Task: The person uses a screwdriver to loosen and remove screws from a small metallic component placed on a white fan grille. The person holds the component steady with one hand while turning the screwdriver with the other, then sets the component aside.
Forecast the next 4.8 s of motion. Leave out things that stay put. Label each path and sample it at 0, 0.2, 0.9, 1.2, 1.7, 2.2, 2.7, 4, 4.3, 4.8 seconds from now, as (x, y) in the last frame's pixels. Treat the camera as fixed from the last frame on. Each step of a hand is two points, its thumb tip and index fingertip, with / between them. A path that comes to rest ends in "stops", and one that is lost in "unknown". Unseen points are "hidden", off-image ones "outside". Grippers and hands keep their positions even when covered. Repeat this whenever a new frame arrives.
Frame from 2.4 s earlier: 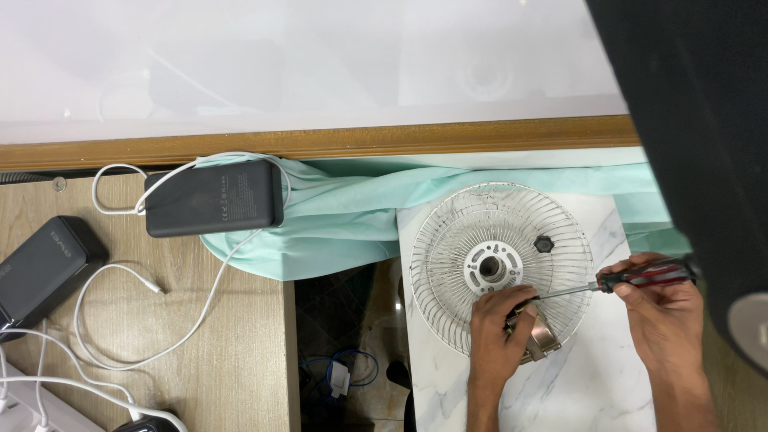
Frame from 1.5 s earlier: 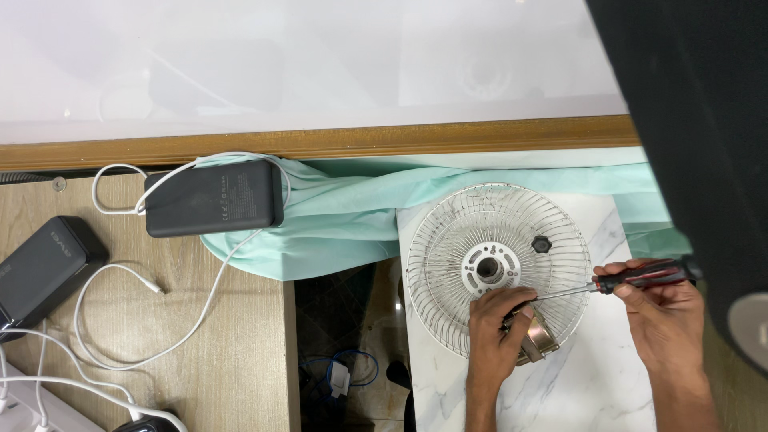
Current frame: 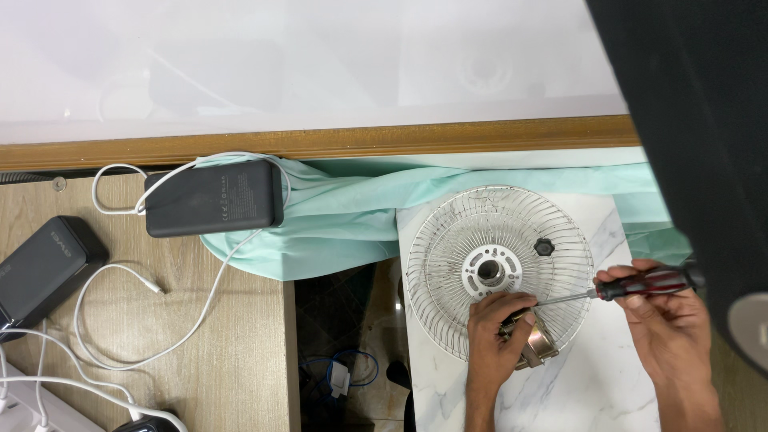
red and black screwdriver: (612, 289) (614, 290) (612, 279) (608, 271) (613, 280) (615, 284) (611, 273) (614, 282) stops
small metal fan motor: (529, 338) (529, 337) (527, 322) stops
left hand: (533, 317)/(532, 301) (531, 315)/(533, 299) (529, 299)/(529, 285) stops
right hand: (628, 296)/(635, 268) (626, 294)/(639, 258) (624, 277)/(629, 265) (635, 284)/(638, 255) (627, 280)/(638, 267) (631, 287)/(639, 259) (631, 289)/(639, 258) (621, 283)/(634, 262) stops

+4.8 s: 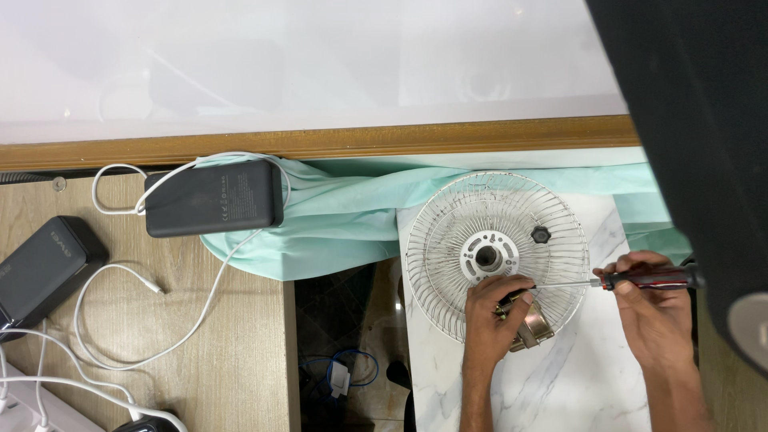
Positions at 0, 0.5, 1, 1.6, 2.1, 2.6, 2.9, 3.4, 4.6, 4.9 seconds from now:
red and black screwdriver: (614, 281) (609, 272) (608, 270) (611, 275) (610, 271) (611, 279) (609, 269) (603, 258) (611, 275) (606, 268)
right hand: (619, 283)/(632, 264) (630, 287)/(637, 252) (626, 277)/(633, 250) (632, 287)/(639, 256) (628, 281)/(632, 256) (621, 282)/(632, 262) (630, 276)/(629, 253) (622, 263)/(622, 222) (624, 267)/(634, 258) (629, 271)/(628, 244)

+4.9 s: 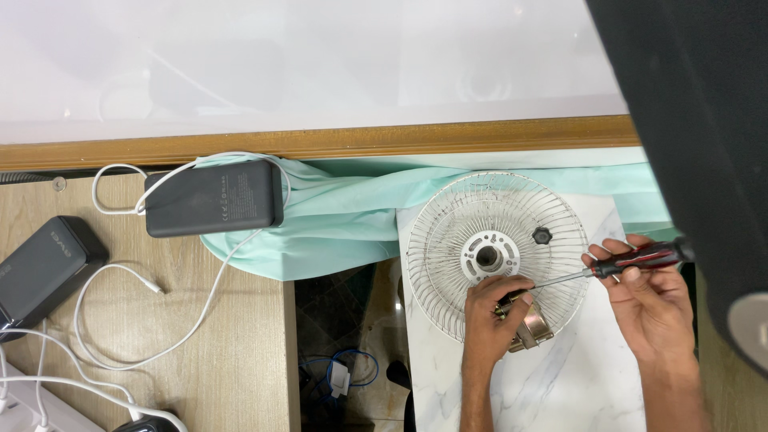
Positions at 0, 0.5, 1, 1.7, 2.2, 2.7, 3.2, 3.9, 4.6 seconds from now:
right hand: (629, 270)/(628, 244) (621, 266)/(627, 259) (614, 266)/(624, 259) (623, 275)/(626, 250) (621, 273)/(624, 245) (617, 264)/(615, 244) (625, 267)/(620, 246) (614, 262)/(622, 259) (620, 270)/(619, 246)

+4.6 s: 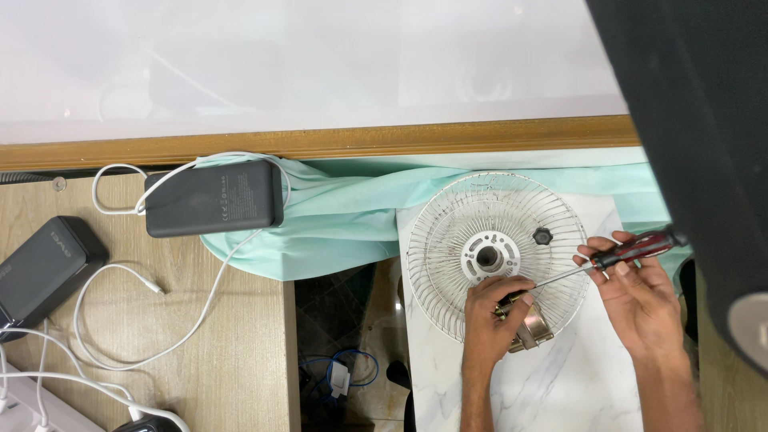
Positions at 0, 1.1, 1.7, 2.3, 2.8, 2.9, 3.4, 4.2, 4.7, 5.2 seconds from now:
red and black screwdriver: (604, 259) (607, 271) (608, 270) (604, 265) (604, 265) (606, 271) (610, 276) (605, 264) stops

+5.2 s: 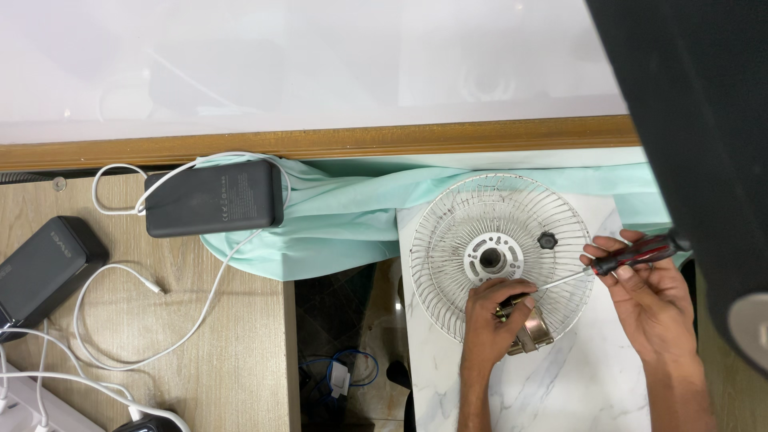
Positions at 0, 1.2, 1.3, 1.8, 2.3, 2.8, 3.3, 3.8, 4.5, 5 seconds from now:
right hand: (624, 274)/(625, 245) (628, 268)/(623, 241) (618, 266)/(618, 242) (612, 265)/(624, 254) (625, 268)/(629, 241) (624, 273)/(627, 243) (615, 267)/(628, 253) (620, 274)/(625, 247) (615, 269)/(627, 256) (616, 269)/(627, 256)

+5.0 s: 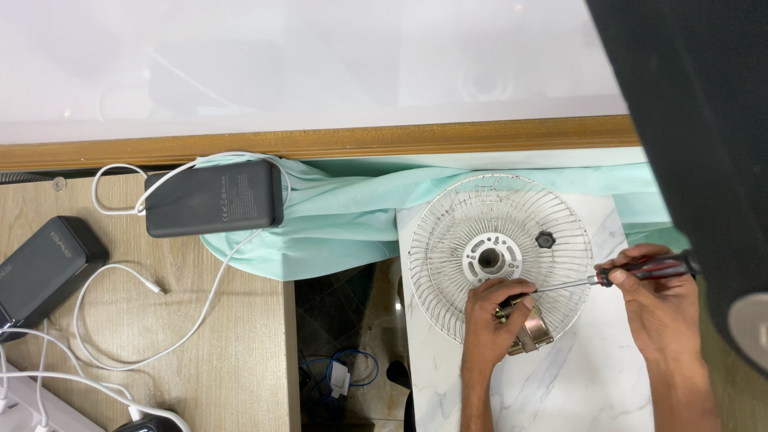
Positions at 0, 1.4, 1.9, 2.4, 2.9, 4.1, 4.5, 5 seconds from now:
red and black screwdriver: (611, 276) (604, 263) (608, 273) (612, 275) (648, 263) (609, 270) stops
right hand: (616, 269)/(627, 256) (620, 270)/(623, 243) (615, 269)/(627, 256) (623, 272)/(627, 252) (680, 260)/(677, 260) (625, 269)/(627, 255) (639, 285)/(636, 258) (631, 285)/(635, 256)

